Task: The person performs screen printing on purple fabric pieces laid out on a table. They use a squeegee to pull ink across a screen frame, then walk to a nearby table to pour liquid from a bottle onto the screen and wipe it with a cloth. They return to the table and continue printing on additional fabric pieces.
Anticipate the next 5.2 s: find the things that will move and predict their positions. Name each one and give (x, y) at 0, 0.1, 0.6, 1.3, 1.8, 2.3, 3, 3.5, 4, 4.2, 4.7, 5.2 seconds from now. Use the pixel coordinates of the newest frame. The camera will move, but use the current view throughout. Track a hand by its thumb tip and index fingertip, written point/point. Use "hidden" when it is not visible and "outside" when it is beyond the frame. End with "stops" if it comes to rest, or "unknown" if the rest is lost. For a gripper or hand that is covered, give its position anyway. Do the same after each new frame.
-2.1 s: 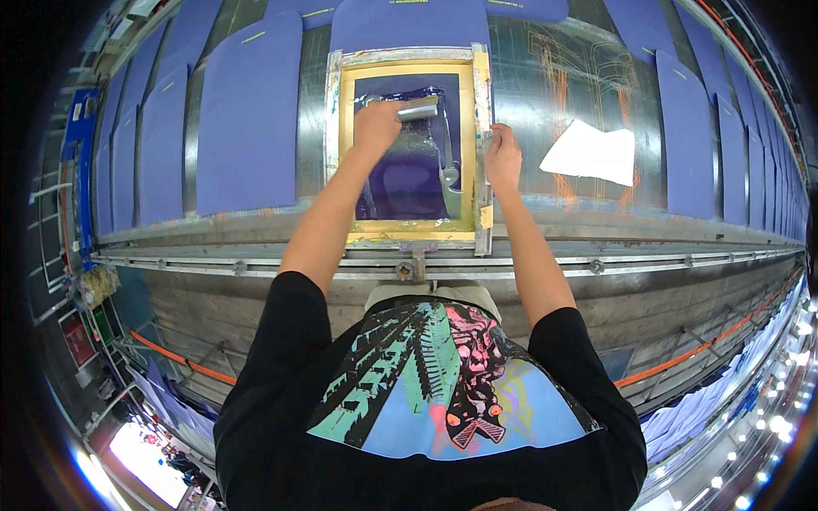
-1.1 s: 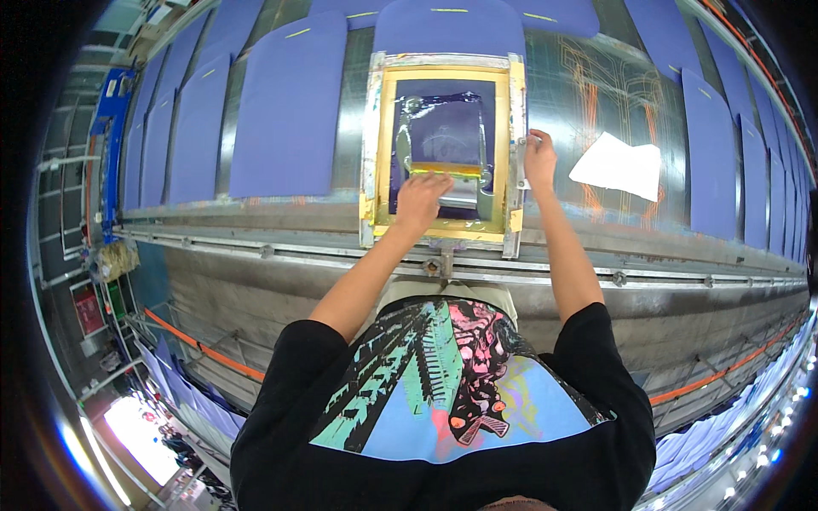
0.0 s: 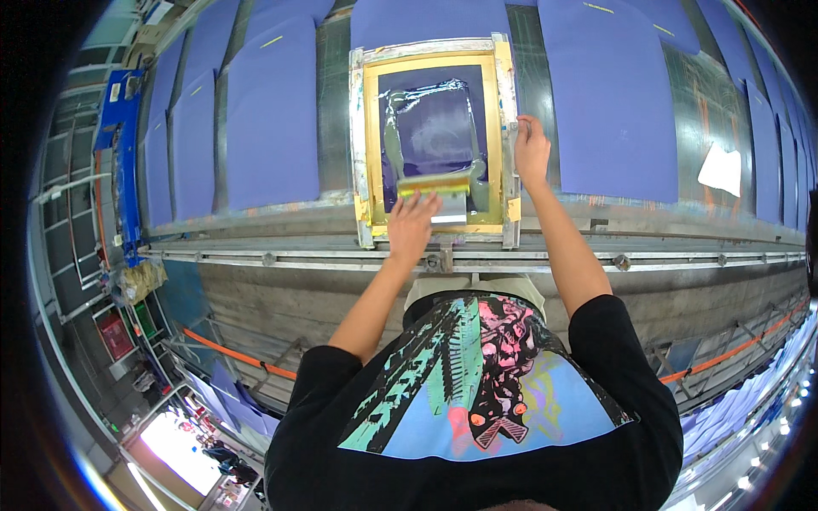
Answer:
screen printing frame with yellow border: (435, 141) (436, 142) (436, 154) (437, 168) (343, 139) (291, 160) (288, 168) (280, 154) (278, 156) (265, 153) (275, 155) (282, 155)
metal-handled squeegee: (433, 201) (431, 163) (435, 181) (438, 203) (363, 179) (286, 209) (279, 125) (265, 157) (263, 119) (248, 131) (255, 155) (275, 139)
left hand: (427, 217)/(440, 195) (419, 178)/(434, 160) (424, 186)/(440, 172) (424, 210)/(442, 197) (354, 189)/(368, 175) (280, 227)/(284, 208) (266, 137)/(276, 121) (255, 170)/(261, 152) (252, 134)/(258, 116) (241, 145)/(244, 126) (244, 170)/(247, 151) (262, 149)/(270, 134)
right hand: (523, 122)/(522, 119) (525, 127)/(524, 124) (527, 141)/(525, 137) (530, 147)/(529, 143) (423, 101)/(424, 98) (349, 131)/(350, 128) (343, 140)/(347, 138) (333, 131)/(334, 129) (323, 123)/(326, 122) (303, 119)/(305, 115) (328, 131)/(330, 127) (333, 130)/(335, 129)

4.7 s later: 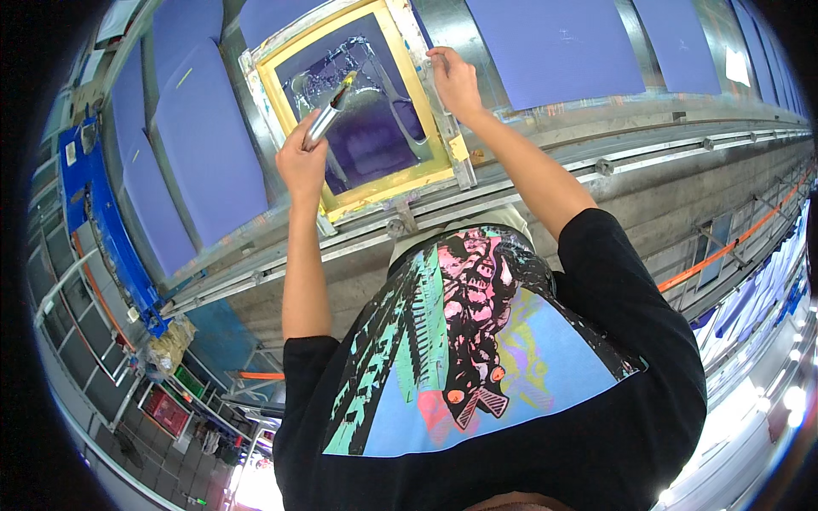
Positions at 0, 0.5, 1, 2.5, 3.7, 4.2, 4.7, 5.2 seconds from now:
screen printing frame with yellow border: (354, 107) (359, 106) (353, 105) (304, 128) (309, 139) (314, 138) (254, 149) (204, 203)
metal-handled squeegee: (326, 116) (336, 91) (361, 141) (326, 180) (315, 174) (316, 138) (279, 195) (220, 240)
left hand: (315, 143)/(311, 115) (319, 109)/(323, 87) (350, 148)/(362, 133) (327, 204)/(326, 176) (305, 180)/(314, 159) (303, 149)/(317, 132) (280, 214)/(276, 190) (224, 255)/(219, 238)
right hand: (436, 59)/(431, 55) (435, 58)/(431, 57) (437, 59)/(434, 56) (394, 61)/(391, 57) (397, 78)/(395, 77) (402, 77)/(400, 74) (310, 78)/(313, 73) (231, 161)/(234, 157)

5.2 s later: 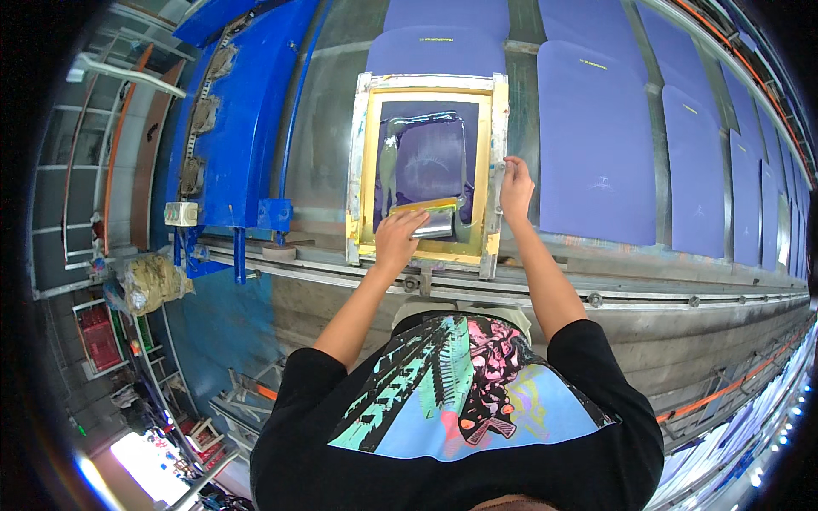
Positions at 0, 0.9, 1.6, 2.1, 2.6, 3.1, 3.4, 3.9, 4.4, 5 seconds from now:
screen printing frame with yellow border: (427, 171) (426, 172) (431, 167) (429, 170) (426, 168) (425, 164) (422, 154) (332, 203) (277, 260) (218, 235)
metal-handled squeegee: (424, 220) (423, 194) (420, 186) (423, 145) (420, 217) (363, 196) (350, 200) (303, 281) (294, 322) (234, 284)
left hand: (413, 237)/(428, 217) (412, 198)/(427, 189) (409, 192)/(423, 184) (408, 157)/(423, 142) (403, 235)/(414, 215) (352, 187)/(354, 194) (332, 196)/(339, 200) (288, 291)/(292, 288) (285, 332)/(290, 329) (224, 292)/(233, 290)
right hand: (511, 163)/(508, 161) (504, 162)/(503, 160) (500, 164)/(497, 163) (496, 164)/(495, 162) (497, 161)/(496, 156) (492, 157)/(490, 152) (512, 141)/(508, 134) (412, 140)/(408, 136) (305, 195)/(305, 192) (226, 195)/(226, 191)

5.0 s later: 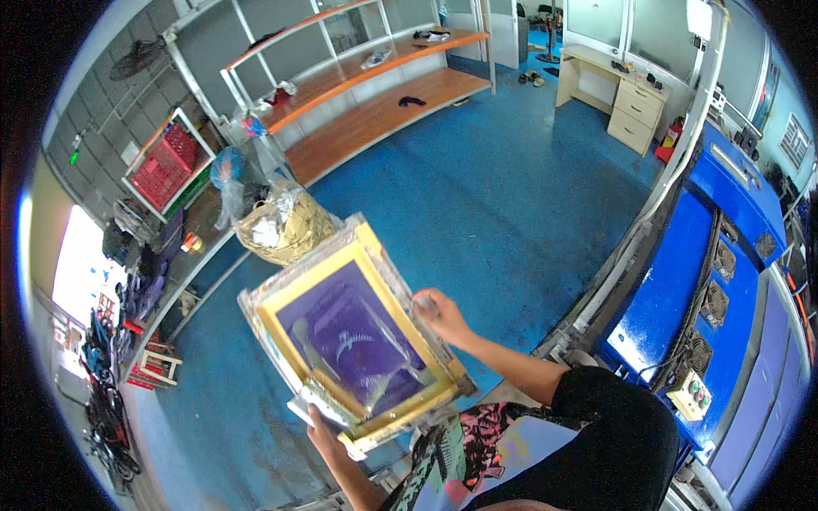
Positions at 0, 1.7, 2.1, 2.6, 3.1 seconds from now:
screen printing frame with yellow border: (355, 339) (578, 112) (632, 116) (687, 134) (723, 166)
metal-handled squeegee: (327, 405) (544, 109) (604, 107) (667, 121) (710, 151)
left hand: (310, 410)/(317, 403) (541, 100)/(539, 109) (604, 100)/(601, 108) (668, 114)/(664, 121) (713, 145)/(709, 150)
right hand: (416, 308)/(417, 299) (603, 127)/(602, 126) (654, 135)/(653, 134) (700, 156)/(700, 156) (728, 184)/(728, 186)

